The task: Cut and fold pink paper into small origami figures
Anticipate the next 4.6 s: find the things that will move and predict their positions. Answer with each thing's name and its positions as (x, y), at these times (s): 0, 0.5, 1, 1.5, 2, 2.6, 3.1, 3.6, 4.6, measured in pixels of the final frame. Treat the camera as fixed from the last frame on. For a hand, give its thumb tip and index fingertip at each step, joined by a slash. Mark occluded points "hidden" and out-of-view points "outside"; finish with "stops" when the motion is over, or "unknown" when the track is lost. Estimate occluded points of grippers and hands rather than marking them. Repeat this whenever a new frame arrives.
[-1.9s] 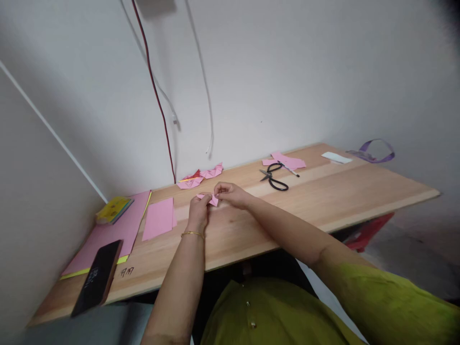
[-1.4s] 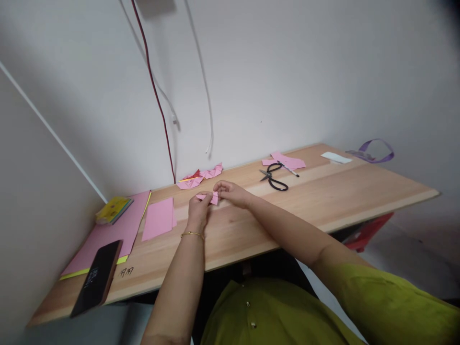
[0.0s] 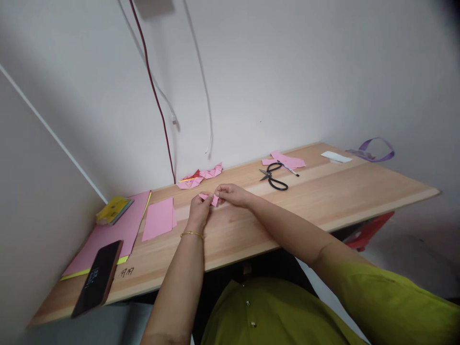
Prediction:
small pink origami figure: (212, 199) (211, 200) (210, 191) (212, 187) (216, 181) (217, 180) (217, 183) (219, 187) (219, 188)
left hand: (214, 195)/(213, 197) (214, 194)/(213, 196) (217, 193)/(212, 195) (218, 189)/(215, 191) (222, 185)/(222, 186) (218, 181)/(219, 185) stops
right hand: (214, 194)/(216, 197) (214, 196)/(216, 196) (216, 191)/(217, 190) (216, 185)/(219, 187) (217, 181)/(216, 183) (217, 179)/(219, 183) (217, 182)/(219, 184) (219, 183)/(219, 186) (220, 183)/(222, 186)

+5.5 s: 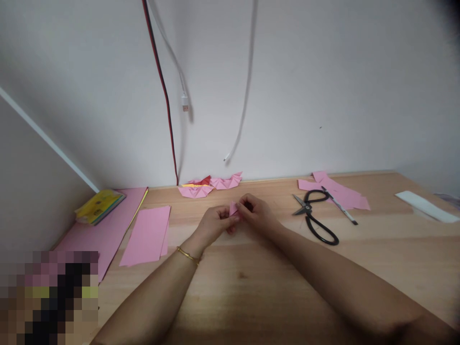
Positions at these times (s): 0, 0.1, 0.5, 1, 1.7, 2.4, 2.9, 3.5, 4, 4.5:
left hand: (241, 217)/(240, 218) (240, 214)/(240, 218) (238, 214)/(238, 220) (239, 211)/(239, 218) (237, 211)/(236, 220) (233, 211)/(233, 214) (234, 211)/(235, 215) (232, 209)/(232, 213) (233, 211)/(232, 214) (236, 213)/(236, 213)
right hand: (238, 205)/(242, 210) (238, 205)/(242, 211) (239, 202)/(241, 211) (236, 208)/(239, 214) (238, 204)/(243, 213) (239, 204)/(245, 215) (235, 212)/(238, 218) (234, 215)/(233, 213) (237, 214)/(234, 213) (239, 208)/(238, 211)

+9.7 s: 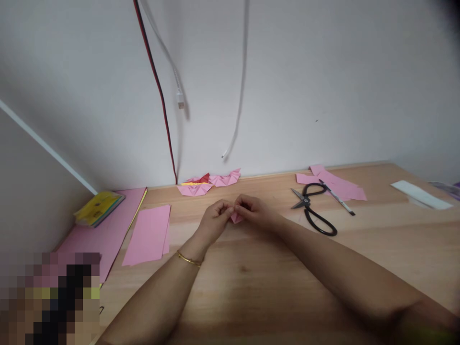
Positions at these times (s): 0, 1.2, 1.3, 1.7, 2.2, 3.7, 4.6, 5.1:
small pink origami figure: (236, 217) (234, 212) (231, 208) (230, 209) (234, 214) (231, 212) (235, 212) (236, 216)
left hand: (235, 209)/(234, 213) (236, 209)/(234, 208) (238, 211)/(235, 203) (239, 212)/(237, 212) (234, 208)/(236, 211) (230, 206)/(230, 211) (233, 206)/(235, 212) (235, 208)/(234, 216)

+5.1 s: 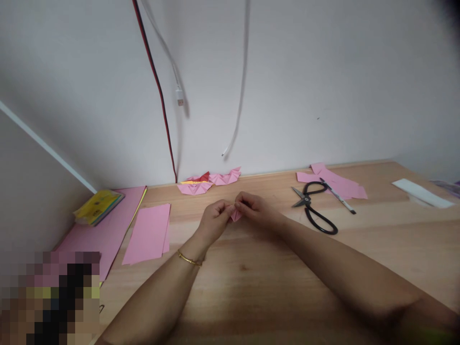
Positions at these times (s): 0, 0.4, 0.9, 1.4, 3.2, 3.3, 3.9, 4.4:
small pink origami figure: (236, 215) (235, 201) (232, 202) (230, 204) (230, 208) (230, 209) (233, 208) (235, 211)
left hand: (235, 207)/(235, 215) (230, 201)/(237, 207) (233, 206)/(231, 198) (236, 208)/(234, 200) unknown
right hand: (237, 205)/(239, 210) (242, 195)/(242, 200) (243, 191)/(237, 195) (237, 200)/(237, 204) (235, 203)/(236, 210) (235, 204)/(235, 211) (236, 203)/(234, 202) (235, 205)/(238, 208)

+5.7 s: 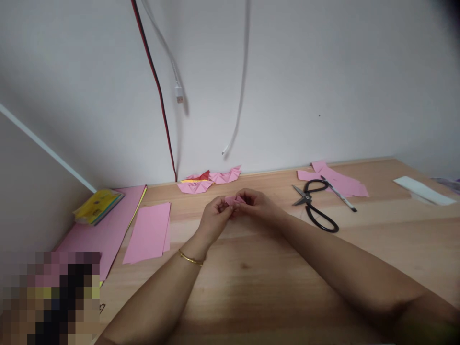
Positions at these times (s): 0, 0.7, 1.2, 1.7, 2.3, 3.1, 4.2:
left hand: (237, 205)/(235, 205) (235, 206)/(234, 205) (234, 203)/(232, 203) (230, 202)/(224, 198) (224, 198)/(221, 195) (234, 204)/(236, 201) (233, 201)/(233, 202)
right hand: (236, 205)/(239, 205) (245, 190)/(248, 189) (234, 204)/(231, 200) (235, 206)/(235, 207) (234, 208)/(237, 211) (234, 208)/(230, 207) (276, 175)/(277, 176)

